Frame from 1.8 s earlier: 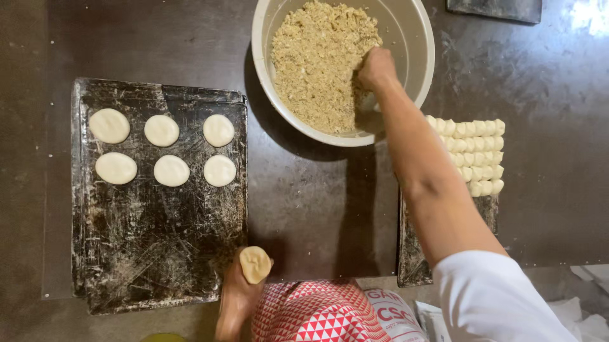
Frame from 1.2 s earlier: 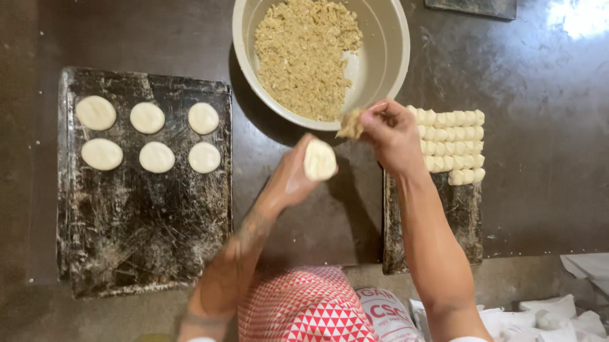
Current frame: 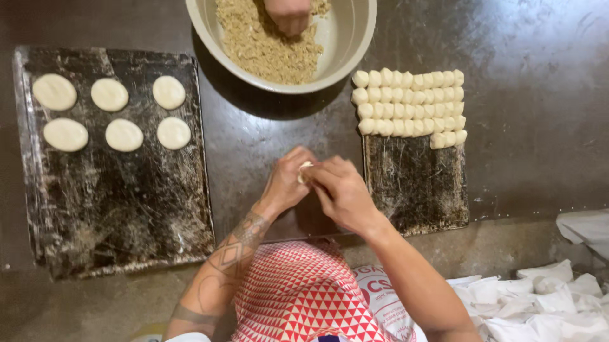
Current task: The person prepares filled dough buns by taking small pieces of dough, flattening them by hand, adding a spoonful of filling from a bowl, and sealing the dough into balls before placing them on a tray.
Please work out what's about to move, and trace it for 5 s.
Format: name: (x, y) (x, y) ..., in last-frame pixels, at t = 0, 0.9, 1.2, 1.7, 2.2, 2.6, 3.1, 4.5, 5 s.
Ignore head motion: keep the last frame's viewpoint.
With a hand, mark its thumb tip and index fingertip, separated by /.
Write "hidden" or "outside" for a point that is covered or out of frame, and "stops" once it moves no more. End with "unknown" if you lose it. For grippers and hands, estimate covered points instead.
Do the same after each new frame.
pale dough piece: (304, 172) (321, 214) (330, 219) (345, 229) (90, 171) (78, 160) (83, 163) stops
pale dough piece: (438, 141) (438, 141) (438, 141) (438, 141) (438, 141) (438, 141) (438, 141) (299, 168) (238, 225)
left hand: (315, 172)/(317, 161) (311, 213)/(312, 212) (300, 228)/(299, 211) (337, 227)/(339, 216) (113, 175)/(93, 162) (122, 160)/(80, 144) (119, 188)/(125, 185) (308, 174)/(304, 167) (259, 225)/(242, 218)
right hand: (319, 184)/(314, 174) (324, 216)/(321, 210) (313, 183)/(323, 155) (328, 126)/(349, 93) (294, 156)/(302, 123) (307, 195)/(311, 172) (415, 150)/(421, 139) (323, 177)/(305, 151) (338, 51)/(341, 48)

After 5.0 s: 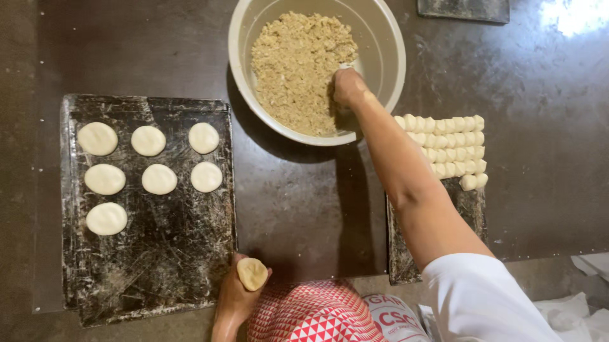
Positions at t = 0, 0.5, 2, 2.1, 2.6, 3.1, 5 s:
pale dough piece: (251, 274) (267, 238) (289, 180) (307, 195) (343, 261) (349, 252) (149, 213)
clump of tan filling: hidden (343, 97) (289, 177) (304, 191) hidden hidden hidden
left hand: (271, 269)/(253, 263) (281, 240)/(271, 231) (311, 183)/(302, 156) (318, 198)/(315, 170) (336, 242)/(335, 236) (334, 243)/(335, 242) (136, 216)/(127, 198)
right hand: (339, 94)/(342, 91) (339, 103)/(346, 96) (327, 176)/(326, 162) (320, 200)/(321, 187) (344, 266)/(339, 250) (347, 247)/(341, 242) (388, 230)/(393, 219)

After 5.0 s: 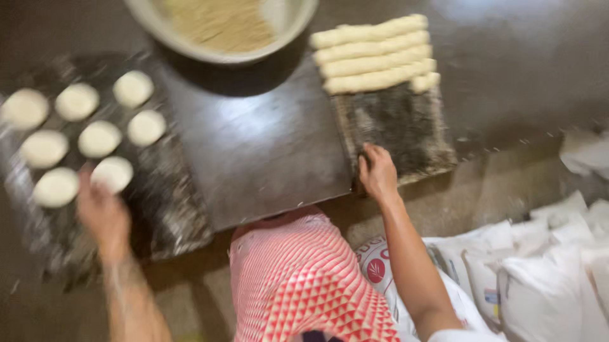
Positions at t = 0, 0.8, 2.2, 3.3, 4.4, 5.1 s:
pale dough piece: (420, 85) (355, 146) (221, 212) (253, 75) (231, 87) (250, 124)
clump of tan filling: hidden hidden hidden (255, 81) (247, 100) hidden
left hand: (112, 188)/(100, 174) (342, 151)/(338, 142) (245, 211)/(235, 213) (280, 96)/(270, 75) (247, 102)/(239, 86) (268, 126)/(263, 125)
right hand: (363, 158)/(366, 146) (360, 149)/(353, 140) (291, 51)/(293, 46) (266, 82)/(256, 73) (235, 100)/(233, 90) (268, 136)/(259, 127)

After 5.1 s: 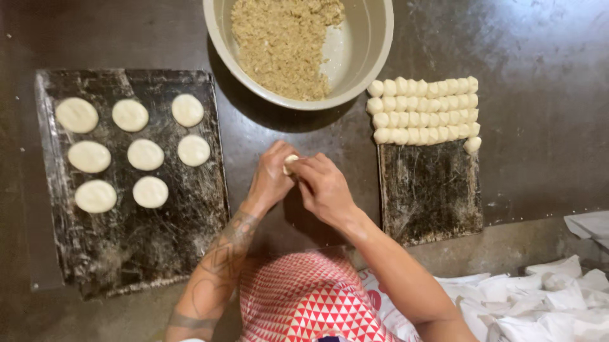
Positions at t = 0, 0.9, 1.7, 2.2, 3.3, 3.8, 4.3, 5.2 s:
pale dough piece: (290, 164) (328, 215) (338, 213) (221, 196) (189, 182) stops
pale dough piece: (473, 144) (473, 144) (473, 144) (473, 144) (467, 136) (394, 209) (362, 194) (233, 220)
left hand: (302, 159)/(296, 157) (323, 215)/(325, 212) (332, 215)/(333, 199) (227, 203)/(224, 188) (283, 200)/(279, 190) (374, 203)/(370, 195) (327, 192)/(322, 186) (258, 221)/(248, 218)
right hand: (302, 175)/(296, 166) (333, 217)/(329, 211) (362, 189)/(353, 166) (364, 230)/(354, 219) (451, 138)/(460, 135) (388, 206)/(384, 196) (359, 200)/(352, 186) (322, 93)/(318, 86)

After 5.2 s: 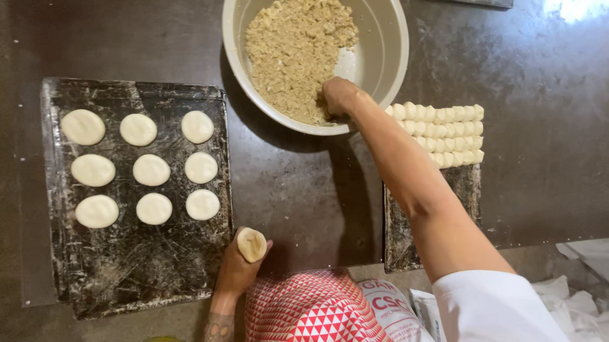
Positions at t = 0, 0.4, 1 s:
pale dough piece: (251, 244) (263, 235) (340, 139)
left hand: (272, 243)/(261, 239) (282, 235)/(273, 231) (341, 143)/(335, 125)
right hand: (331, 115)/(327, 108) (352, 92)/(345, 90) (340, 143)/(339, 134)

